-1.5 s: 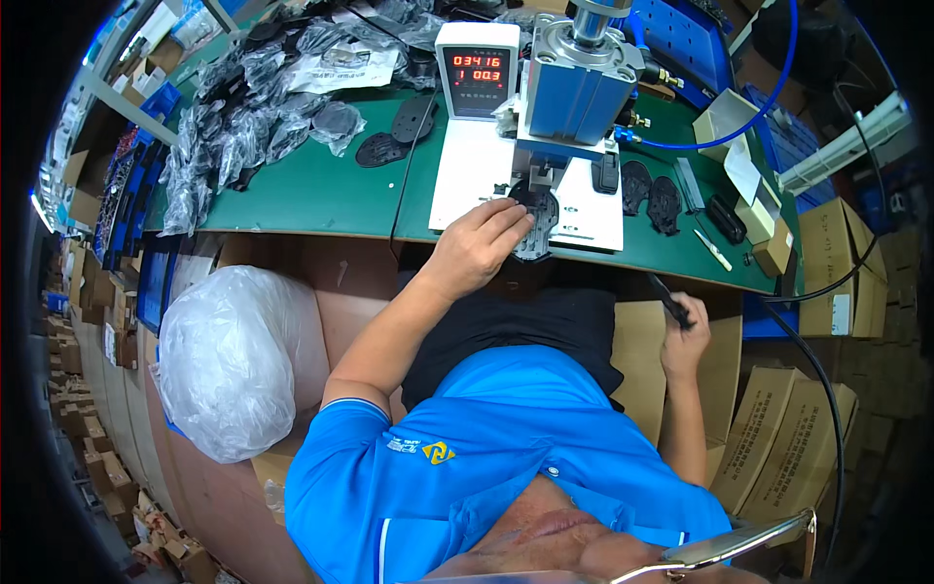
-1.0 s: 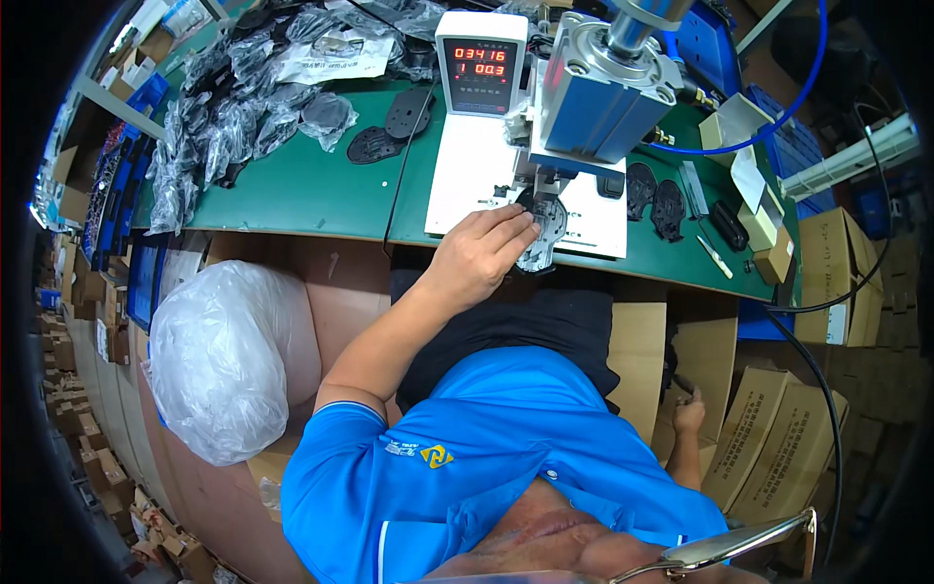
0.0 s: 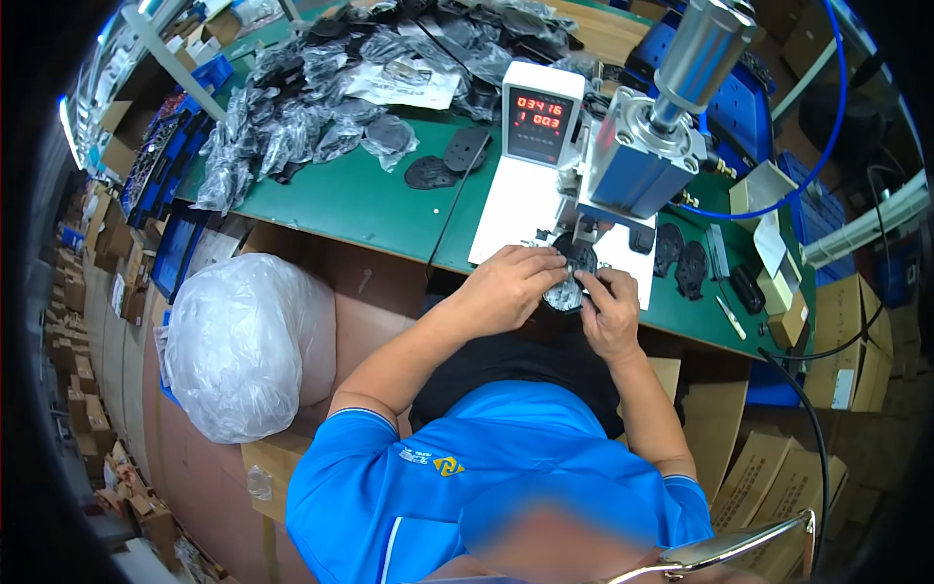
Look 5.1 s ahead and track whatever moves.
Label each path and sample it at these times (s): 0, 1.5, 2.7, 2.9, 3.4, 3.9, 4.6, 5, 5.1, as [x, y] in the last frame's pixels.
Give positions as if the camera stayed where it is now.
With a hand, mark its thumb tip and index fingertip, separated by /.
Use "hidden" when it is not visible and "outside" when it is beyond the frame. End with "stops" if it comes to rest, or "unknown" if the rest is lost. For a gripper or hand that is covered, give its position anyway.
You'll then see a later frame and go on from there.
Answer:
black oval plastic plate: [569, 272] [565, 271] [695, 377] [696, 421] hidden hidden hidden hidden hidden
black oval plastic plate: [467, 149] [442, 236] [571, 271] stops
left hand: [537, 290]/[564, 272] [439, 241]/[447, 230] [547, 281]/[568, 263] [543, 277]/[568, 262] [536, 280]/[561, 263] [532, 277]/[566, 262] [539, 276]/[566, 261] stops
right hand: [581, 301]/[579, 273] [579, 297]/[579, 274] [701, 391]/[704, 381] [694, 431]/[701, 428] [660, 348]/[644, 322] [675, 317]/[639, 304] [674, 308]/[641, 301] [620, 308]/[616, 307] [605, 305]/[603, 286]

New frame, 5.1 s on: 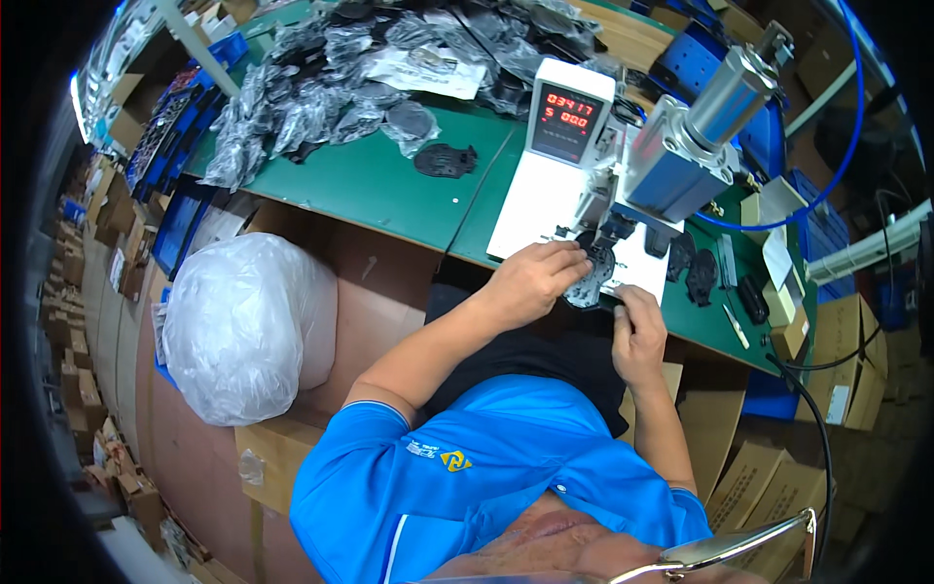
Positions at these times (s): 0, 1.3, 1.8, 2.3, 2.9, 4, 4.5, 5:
black oval plastic plate: [590, 272] [582, 267] [581, 267] [583, 271] [582, 272] [581, 269] [578, 267] [459, 204]
black oval plastic plate: [444, 161] [422, 194] stops
left hand: [559, 280]/[586, 264] [429, 225]/[415, 202] [535, 278]/[562, 243] [544, 276]/[580, 251] [547, 277]/[577, 252] [545, 273]/[576, 251] [544, 270]/[575, 249] [422, 216]/[453, 190]
right hand: [619, 307]/[618, 289] [598, 298]/[598, 272] [597, 298]/[601, 267] [595, 299]/[599, 266] [595, 298]/[599, 266] [593, 300]/[598, 267] [592, 295]/[597, 263] [693, 317]/[704, 303]

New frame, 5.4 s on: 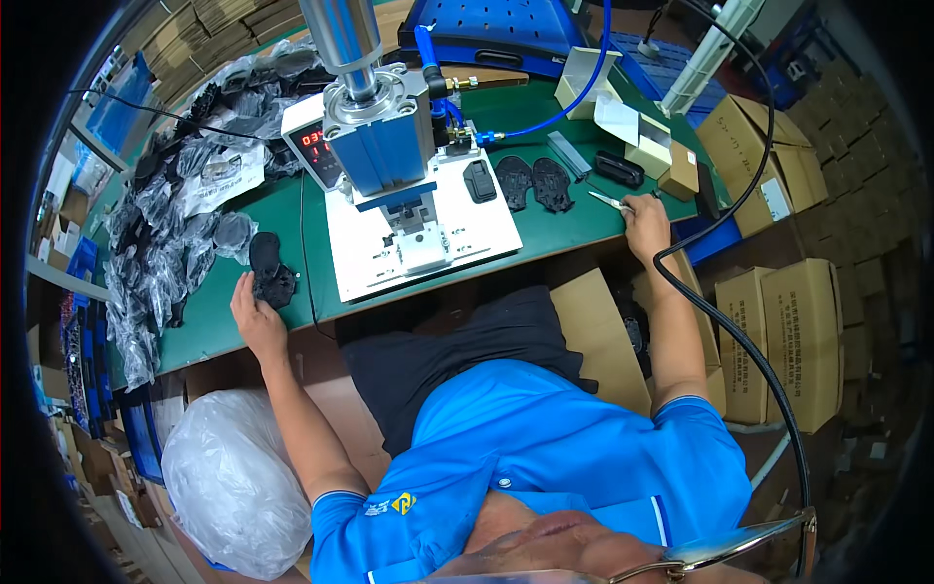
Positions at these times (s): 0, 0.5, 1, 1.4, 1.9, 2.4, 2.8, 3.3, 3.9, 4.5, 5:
white utility knife: [613, 203] [599, 222] [328, 282] [319, 276] [317, 269] [326, 266] [335, 263] hidden hidden [343, 258] [384, 244]
left hand: [256, 301]/[252, 271] [353, 312]/[346, 295] [336, 281]/[351, 279] [320, 271]/[328, 270] [323, 272]/[331, 271] [338, 273]/[342, 273] [348, 267]/[351, 272] unknown
right hand: [626, 210]/[625, 200] [597, 224]/[593, 213] [485, 225]/[482, 216] [485, 141]/[486, 132] [486, 147]/[490, 140] [386, 75]/[390, 73] [380, 88]/[397, 86] [370, 79]/[388, 85] [383, 85]/[392, 97] [474, 97]/[474, 99] [452, 264]/[446, 243]

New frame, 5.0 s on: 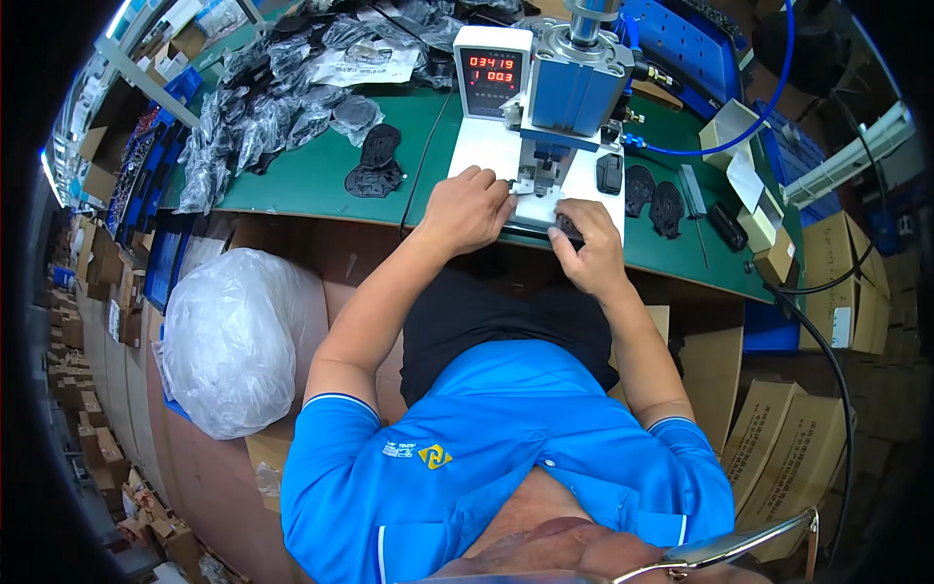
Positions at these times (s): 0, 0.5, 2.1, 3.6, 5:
white utility knife: [509, 182] hidden hidden [506, 160] hidden
left hand: [512, 200]/[497, 201] [516, 195]/[503, 194] [517, 195]/[502, 199] [510, 174]/[504, 187] [523, 198]/[502, 204]

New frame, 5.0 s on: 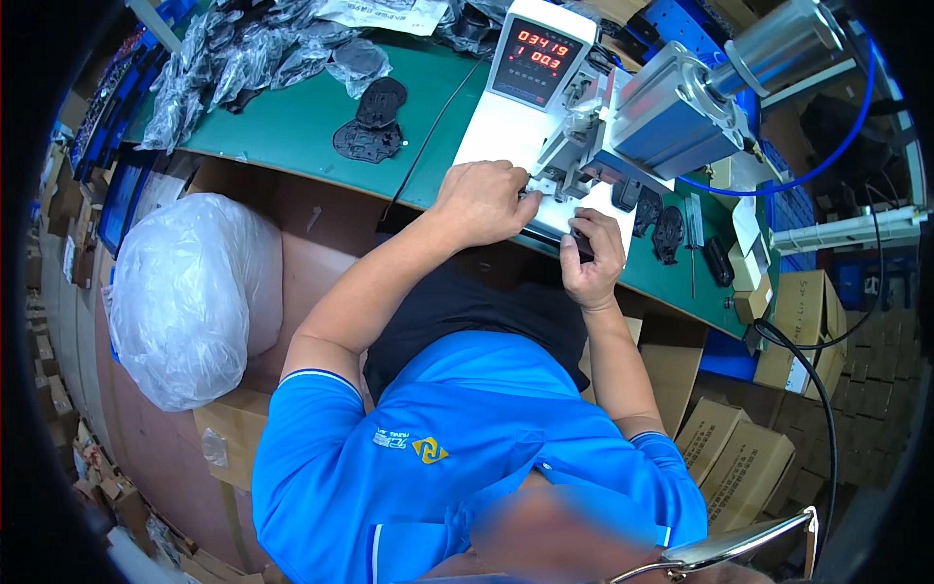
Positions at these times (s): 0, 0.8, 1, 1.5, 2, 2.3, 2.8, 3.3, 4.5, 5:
white utility knife: hidden hidden hidden [540, 247] [582, 224] [578, 221] [576, 221] [573, 218] [569, 198] [607, 225]
left hand: [535, 196]/[508, 195] [542, 199]/[518, 199] [544, 200]/[519, 200] [551, 259]/[550, 247] [517, 197]/[514, 192] [488, 166]/[490, 157] [486, 168]/[491, 160] [486, 170]/[491, 162] [558, 198]/[548, 185] [548, 193]/[540, 188]
right hand: [568, 238]/[573, 222] [567, 241]/[576, 224] [568, 238]/[576, 222] [555, 268]/[553, 250] [592, 231]/[578, 239] [586, 225]/[579, 239] [581, 216]/[577, 230] [575, 211]/[585, 229] [573, 203]/[581, 218] [610, 233]/[610, 241]

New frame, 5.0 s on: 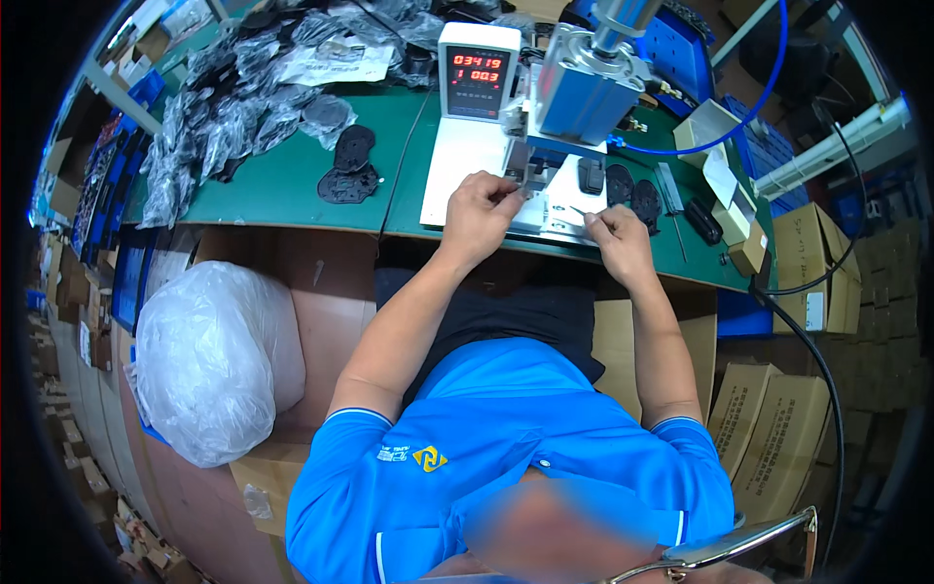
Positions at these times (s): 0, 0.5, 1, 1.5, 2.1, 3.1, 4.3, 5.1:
black oval plastic plate: [353, 150] [353, 150] [353, 150] [356, 145] [507, 228] [481, 271] [517, 262] [545, 265]
white utility knife: [587, 215] [634, 236] [624, 232] [622, 233] [620, 237] stops
left hand: [519, 195]/[510, 193] [411, 169]/[407, 169] [408, 188]/[411, 182] [359, 174]/[350, 144] [492, 273]/[502, 238] [475, 313]/[474, 284] [512, 313]/[521, 271] [409, 240]/[411, 217]
right hand: [587, 219]/[591, 228] [631, 236]/[632, 231] [620, 230]/[623, 224] [620, 228]/[623, 223] [617, 227]/[629, 215] [615, 141]/[614, 134] [530, 287]/[519, 262] [561, 283]/[555, 262]

